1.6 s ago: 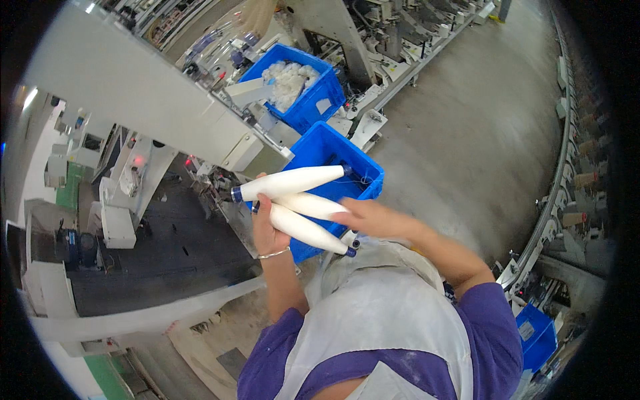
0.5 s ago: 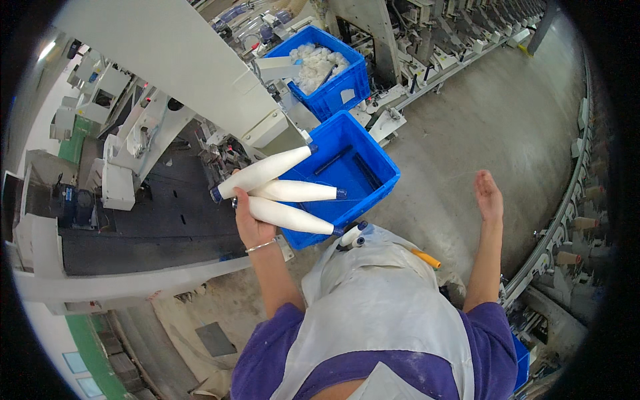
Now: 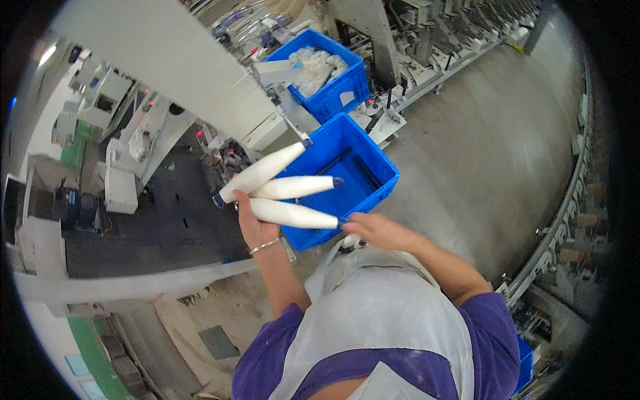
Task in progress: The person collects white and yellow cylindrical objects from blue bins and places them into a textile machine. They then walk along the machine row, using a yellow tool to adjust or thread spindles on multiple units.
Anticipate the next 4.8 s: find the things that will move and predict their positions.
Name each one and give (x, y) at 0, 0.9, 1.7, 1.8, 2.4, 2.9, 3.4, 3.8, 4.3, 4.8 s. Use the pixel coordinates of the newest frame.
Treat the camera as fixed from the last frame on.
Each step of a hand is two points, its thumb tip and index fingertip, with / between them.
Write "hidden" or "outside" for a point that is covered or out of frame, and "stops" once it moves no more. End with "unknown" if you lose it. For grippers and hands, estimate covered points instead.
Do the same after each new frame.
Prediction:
bunch of white yarn bobbins: (282, 188) (234, 209) hidden hidden hidden hidden hidden hidden hidden hidden
yellow plastic tube: hidden hidden hidden hidden hidden (412, 338) (419, 339) (480, 367) (532, 256) (572, 191)
left hand: (232, 191)/(239, 177) (219, 191)/(212, 184) (219, 175)/(220, 180) (265, 205)/(264, 208) (432, 302)/(437, 299) (426, 265)/(425, 266) (455, 271)/(454, 266) (486, 269)/(485, 267) (524, 151)/(523, 151) (545, 104)/(543, 105)
right hand: (350, 227)/(353, 226) (454, 191)/(452, 189) (415, 273)/(415, 273) (407, 288)/(407, 288) (426, 367)/(427, 365) (409, 350)/(411, 351) (414, 346)/(412, 345) (480, 362)/(481, 361) (532, 249)/(536, 250) (572, 178)/(571, 184)

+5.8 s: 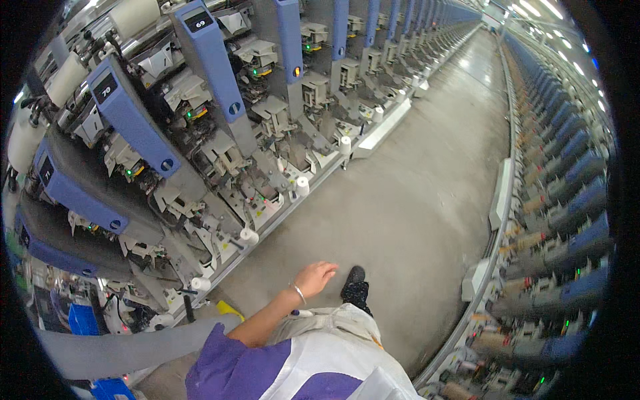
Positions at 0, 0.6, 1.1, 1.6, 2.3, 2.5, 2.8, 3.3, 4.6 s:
yellow plastic tube: hidden (359, 95) (303, 49) (323, 87) (306, 73) (306, 9) outside outside outside
left hand: (332, 273)/(334, 268) (262, 107)/(260, 106) outside outside outside outside outside outside outside
right hand: (382, 376)/(382, 377) (355, 95)/(360, 97) (302, 47)/(296, 43) (317, 85)/(322, 89) (304, 69)/(304, 69) (306, 8)/outside outside outside outside

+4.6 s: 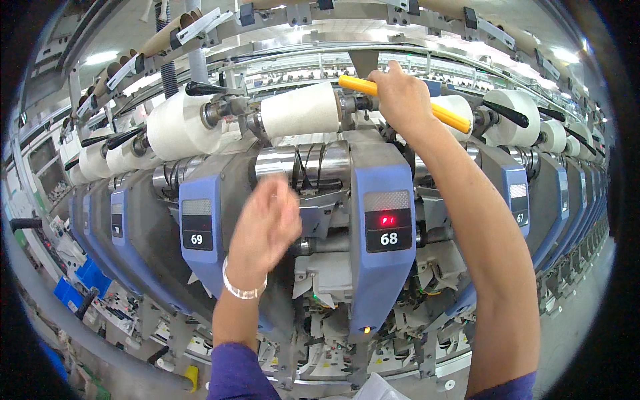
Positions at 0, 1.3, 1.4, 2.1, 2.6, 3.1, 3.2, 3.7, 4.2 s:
yellow plastic tube: (406, 100) (416, 121) (417, 120) (412, 116) (419, 117) (437, 286) (475, 314) hidden hidden
black-handled cradle lever: (382, 78) (383, 95) (384, 95) (385, 91) (391, 95) hidden hidden hidden hidden
left hand: (274, 196)/(278, 196) (271, 127)/(265, 121) (272, 123)/(266, 118) (279, 117)/(274, 123) (364, 345)/(365, 342) (365, 342)/(373, 339) (360, 339)/(364, 332) (344, 324)/(345, 325) (464, 381)/(461, 382)
right hand: (388, 91)/(374, 79) (398, 114)/(385, 100) (398, 113)/(386, 100) (396, 109)/(379, 93) (401, 109)/(383, 93) (442, 271)/(434, 253) (478, 306)/(477, 290) unknown

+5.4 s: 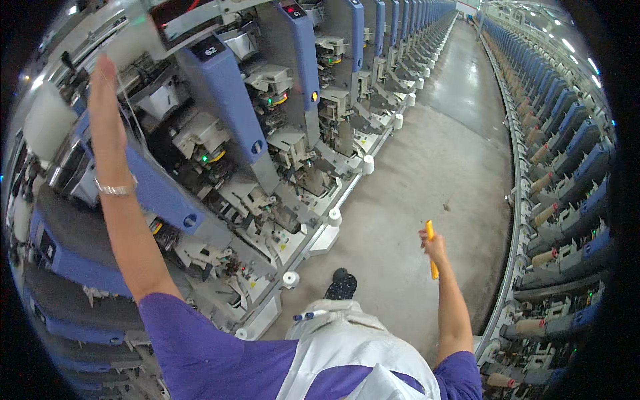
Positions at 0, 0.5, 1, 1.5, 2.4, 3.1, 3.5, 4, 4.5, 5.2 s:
yellow plastic tube: (432, 249) (427, 224) (318, 111) (315, 108) (366, 124) hidden hidden (377, 132) (331, 141) (322, 148)
brown cardboard cone: hidden hidden hidden hidden outside outside outside outside (275, 125) (295, 142)
left hand: (109, 73)/(109, 59) (102, 40)/(104, 34) (148, 13)/(135, 34) (257, 273)/(258, 275) (273, 282)/(263, 284) outside outside outside (282, 110)/(266, 125) (295, 132)/(291, 137)
right hand: (422, 238)/(421, 240) (414, 216)/(416, 218) (315, 114)/(317, 111) (315, 112)/(320, 109) (352, 116)/(353, 121) (366, 119)/(367, 126) (347, 107)/(348, 114) (370, 135)/(368, 138) (316, 143)/(314, 145) (307, 146)/(305, 150)

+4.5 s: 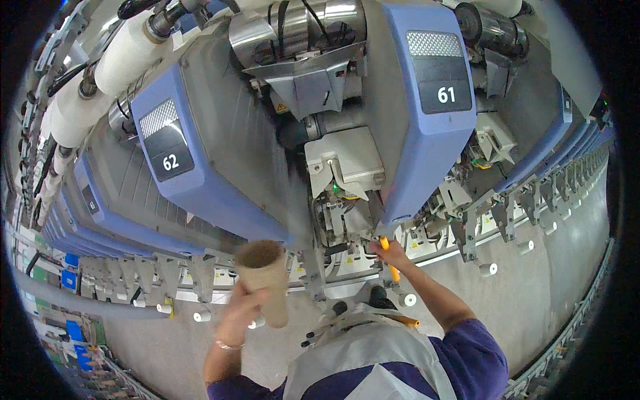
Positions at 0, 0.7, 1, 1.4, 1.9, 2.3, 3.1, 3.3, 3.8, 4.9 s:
yellow plastic tube: (390, 259) (369, 266) (381, 254) (381, 245) (385, 137) (418, 42) outside outside outside (496, 111)
brown cardboard cone: (265, 282) (344, 240) (347, 224) (320, 227) (330, 192) (344, 176) (319, 91) outside outside outside
left hand: (266, 293)/(267, 263) (348, 236)/(348, 228) (344, 235)/(329, 215) (334, 241)/(309, 213) (355, 210)/(332, 167) (362, 209)/(332, 158) (332, 126)/(297, 70) (318, 20)/outside outside (203, 70)/(201, 64)
right hand: (373, 248)/(372, 247) (355, 251)/(353, 250) (358, 253)/(355, 254) (362, 251)/(360, 248) (359, 142)/(333, 134) (346, 90)/(351, 64) outside outside outside (454, 110)/(445, 82)

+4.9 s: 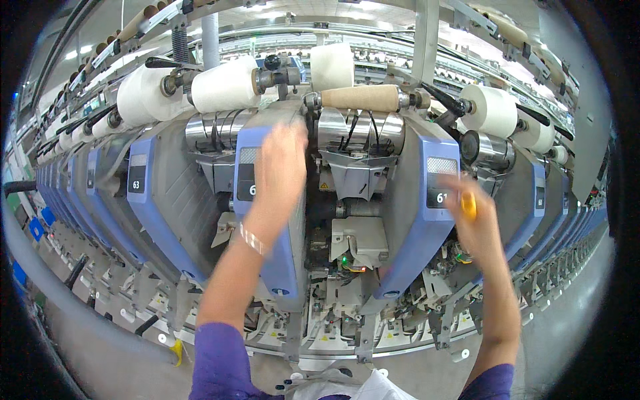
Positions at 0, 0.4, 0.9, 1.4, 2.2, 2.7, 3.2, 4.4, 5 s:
yellow plastic tube: (469, 205) (424, 378) (418, 353) (369, 322) (409, 363) (399, 348) (401, 330) (403, 315) (398, 314)
left hand: (307, 140)/(305, 135) (310, 91)/(302, 86) (303, 96)/(313, 116) (299, 227)/(303, 218) (312, 93)/(313, 97) (310, 99)/(307, 100) (275, 224)/(271, 241) (305, 85)/(300, 86) (310, 84)/(306, 84)
right hand: (445, 205)/(443, 188) (406, 379)/(404, 374) (411, 352)/(411, 350) (352, 319)/(355, 324) (398, 361)/(399, 367) (389, 347)/(391, 348) (392, 329)/(398, 332) (388, 299)/(394, 303) (383, 300)/(388, 299)

